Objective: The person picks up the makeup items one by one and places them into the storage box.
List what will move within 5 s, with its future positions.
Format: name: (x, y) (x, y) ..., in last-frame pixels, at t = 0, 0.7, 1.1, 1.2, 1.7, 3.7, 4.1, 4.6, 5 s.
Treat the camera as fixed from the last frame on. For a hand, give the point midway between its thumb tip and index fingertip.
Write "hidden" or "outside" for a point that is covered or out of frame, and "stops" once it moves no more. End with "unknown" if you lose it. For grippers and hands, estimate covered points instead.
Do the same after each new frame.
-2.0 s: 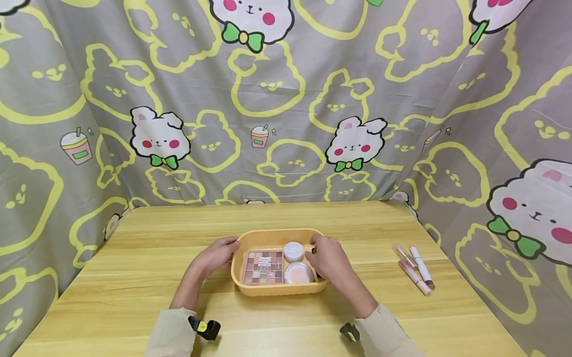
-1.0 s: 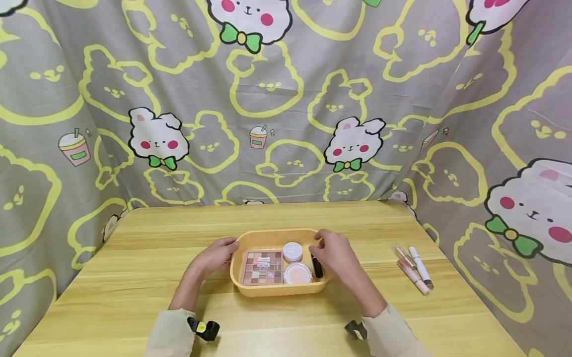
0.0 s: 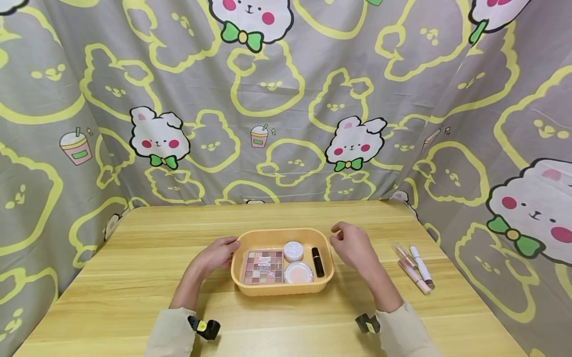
pink lip gloss tube: (415, 277) (415, 277) hidden hidden hidden (396, 272) stops
right hand: (334, 235) (357, 234) (375, 235) (379, 236) (398, 249) (396, 261) (393, 263) (394, 270) (397, 274)

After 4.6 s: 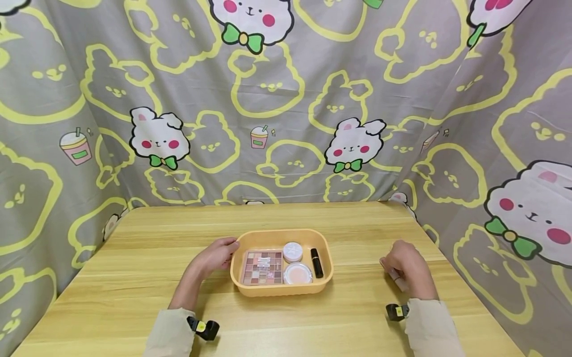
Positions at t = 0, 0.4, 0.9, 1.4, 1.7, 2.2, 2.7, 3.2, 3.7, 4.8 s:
pink lip gloss tube: (395, 275) (395, 275) (393, 271) (392, 266) (390, 263) (385, 259) (376, 252) (368, 246) (361, 243) (345, 237)
right hand: (393, 271) (396, 275) (389, 266) (386, 258) (385, 256) (382, 254) (375, 249) (369, 243) (361, 240) (346, 235)

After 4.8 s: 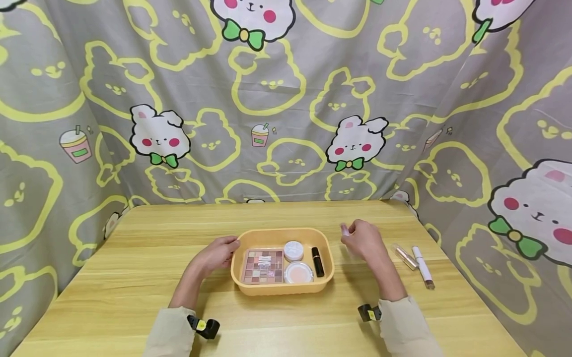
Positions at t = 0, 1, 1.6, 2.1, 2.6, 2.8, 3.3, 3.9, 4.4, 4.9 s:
pink lip gloss tube: (347, 236) (337, 233) (324, 235) (315, 238) (308, 245) (308, 248) (308, 251) (307, 257) (308, 261) hidden
right hand: (347, 234) (335, 231) (324, 234) (314, 240) (307, 248) (307, 249) (310, 254) (309, 262) stops

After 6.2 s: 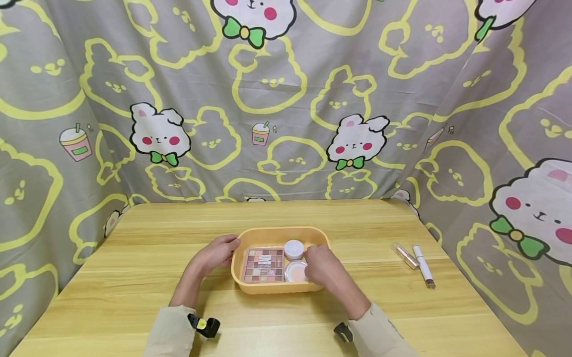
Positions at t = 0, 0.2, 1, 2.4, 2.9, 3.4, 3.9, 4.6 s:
right hand: (313, 272) (313, 273) (313, 272) (311, 271) (311, 272) (311, 271) (307, 268) (306, 249)

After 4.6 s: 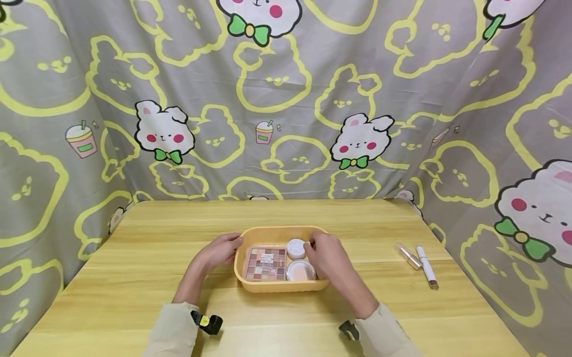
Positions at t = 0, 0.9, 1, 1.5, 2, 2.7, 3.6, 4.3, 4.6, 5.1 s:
right hand: (309, 248) (329, 229) (333, 228) (350, 221) (367, 217) (380, 219) (394, 229) (397, 238) (401, 240) (401, 242)

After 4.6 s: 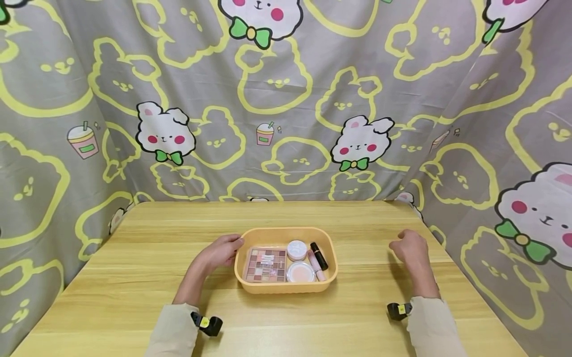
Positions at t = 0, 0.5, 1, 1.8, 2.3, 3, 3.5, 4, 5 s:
right hand: (401, 242) (401, 244) (404, 247) (406, 256) (404, 254) stops

